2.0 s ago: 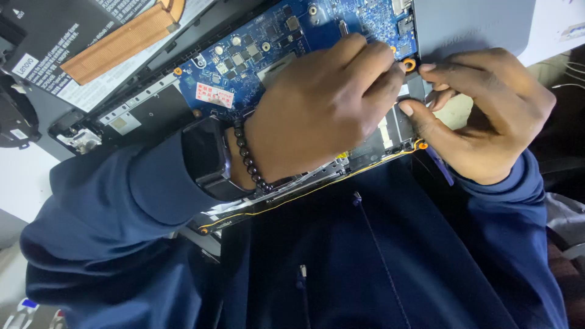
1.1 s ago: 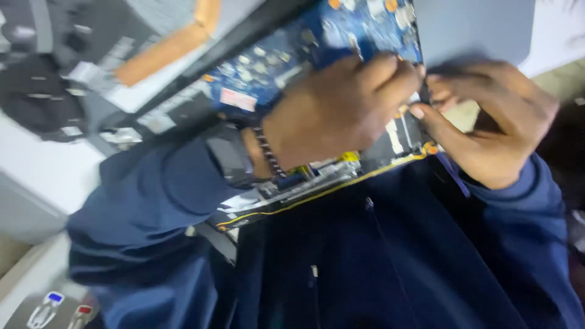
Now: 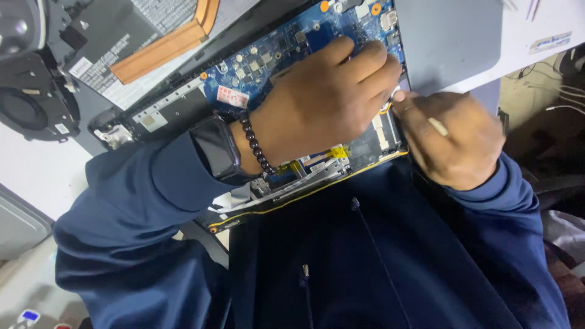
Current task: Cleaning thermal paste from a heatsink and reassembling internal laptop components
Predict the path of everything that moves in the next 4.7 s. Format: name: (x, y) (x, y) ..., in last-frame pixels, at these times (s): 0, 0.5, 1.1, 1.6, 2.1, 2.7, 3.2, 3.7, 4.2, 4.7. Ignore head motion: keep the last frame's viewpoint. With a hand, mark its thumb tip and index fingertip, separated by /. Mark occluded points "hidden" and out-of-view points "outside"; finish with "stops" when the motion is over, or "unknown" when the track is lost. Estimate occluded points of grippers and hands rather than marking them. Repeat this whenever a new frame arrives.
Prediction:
left hand: (387, 82)/(376, 83) (392, 114)/(375, 128) (407, 165)/(411, 148) (398, 171)/(415, 134) (377, 179)/(389, 146) (247, 187)/(247, 164) (220, 196)/(240, 175) (237, 179)/(229, 164) (217, 244)/(211, 224) (197, 262)/(153, 244)
right hand: (402, 106)/(405, 95) (446, 152)/(426, 143) (422, 161)/(419, 153) (427, 159)/(416, 151) (388, 173)/(412, 144) (389, 145)/(419, 116) (388, 121)/(420, 114) (413, 115)/(424, 94) (413, 128)/(409, 112) (412, 176)/(441, 146)

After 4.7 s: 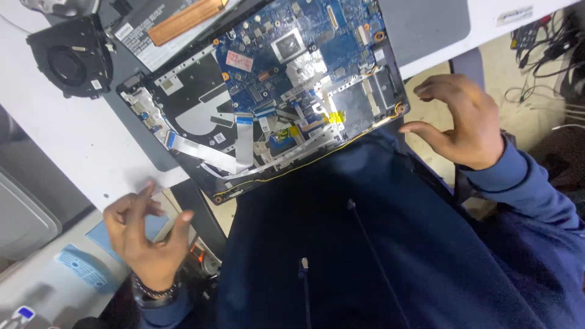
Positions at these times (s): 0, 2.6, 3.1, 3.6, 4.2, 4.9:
Lenovo laptop battery: (169, 18) outside outside (102, 6) stops
left hand: (190, 209)/(151, 185) (117, 30)/outside (126, 42)/outside (171, 131)/(137, 101) (149, 184)/(115, 173) (136, 179)/(112, 167)

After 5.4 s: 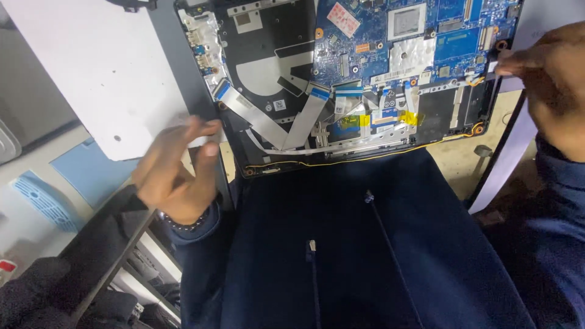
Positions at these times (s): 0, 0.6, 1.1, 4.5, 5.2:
left hand: (212, 140)/(199, 127) (349, 142)/(336, 90) (315, 147)/(314, 137) outside outside
right hand: (523, 57)/(501, 60) (420, 128)/(436, 114) (413, 130)/(426, 121) unknown

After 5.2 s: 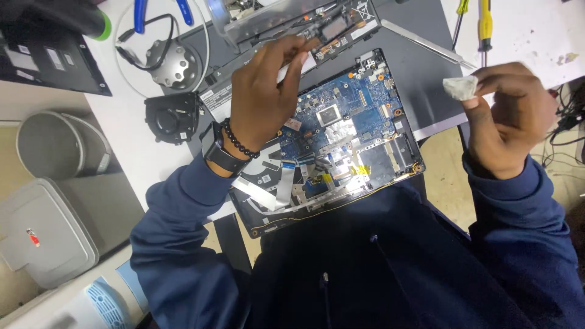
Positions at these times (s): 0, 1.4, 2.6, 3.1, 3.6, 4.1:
copper heatsink with heat pipes: (297, 55) (354, 208) (365, 212) (364, 210) (366, 202) (363, 198)
crumpled white tissue: (460, 88) (444, 180) (423, 167) (427, 154) (416, 165) (401, 178)
left hand: (300, 58)/(302, 43) (356, 201)/(371, 189) (371, 218)/(386, 200) (367, 217)/(385, 208) (368, 212)/(388, 208) (363, 208)/(383, 203)
right hand: (473, 88)/(485, 88) (421, 187)/(465, 215) (424, 172)/(415, 177) (420, 160)/(422, 172) (408, 167)/(415, 182) (393, 175)/(402, 189)

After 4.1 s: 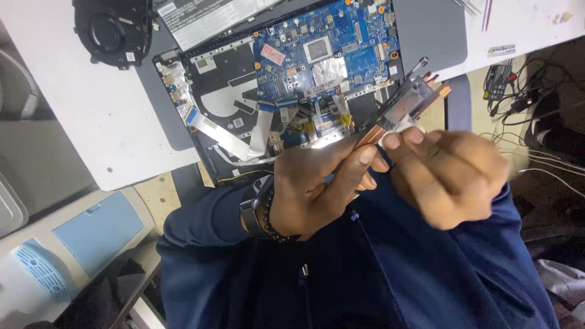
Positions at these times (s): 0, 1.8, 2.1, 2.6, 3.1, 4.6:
copper heatsink with heat pipes: (364, 146) (368, 158) (369, 151) (360, 144) (331, 200) (179, 172)
crumpled white tissue: (402, 129) (523, 131) (499, 120) (460, 92) (434, 94) (345, 168)
left hand: (365, 156)/(383, 155) (370, 168)/(385, 165) (371, 164)/(381, 138) (363, 153)/(378, 128) (366, 188)/(371, 131) (260, 154)/(283, 105)
right hand: (393, 125)/(402, 142) (517, 130)/(558, 129) (495, 129)/(521, 108) (459, 101)/(479, 88) (431, 100)/(443, 98) (358, 174)/(364, 178)

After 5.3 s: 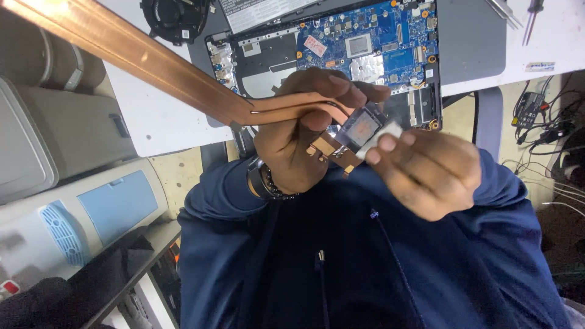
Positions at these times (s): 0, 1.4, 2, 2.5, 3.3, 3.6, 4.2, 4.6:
copper heatsink with heat pipes: (242, 111) (257, 107) (259, 104) (265, 106) (264, 112) (267, 117) (265, 139) (276, 180)
crumpled white tissue: (380, 140) (383, 134) (379, 134) (380, 141) (397, 120) (397, 117) (399, 122) (384, 138)
left hand: (306, 104)/(339, 89) (320, 106)/(349, 88) (322, 102)/(352, 86) (317, 100)/(356, 92) (326, 104)/(358, 98) (317, 105)/(359, 101) (333, 121)/(363, 111) (344, 148)/(360, 119)
right hand: (374, 143)/(382, 151) (375, 136)/(381, 144) (373, 151)/(382, 146) (375, 140)/(386, 151) (390, 131)/(400, 138) (392, 128)/(400, 134) (388, 138)/(394, 141) (379, 142)/(386, 144)

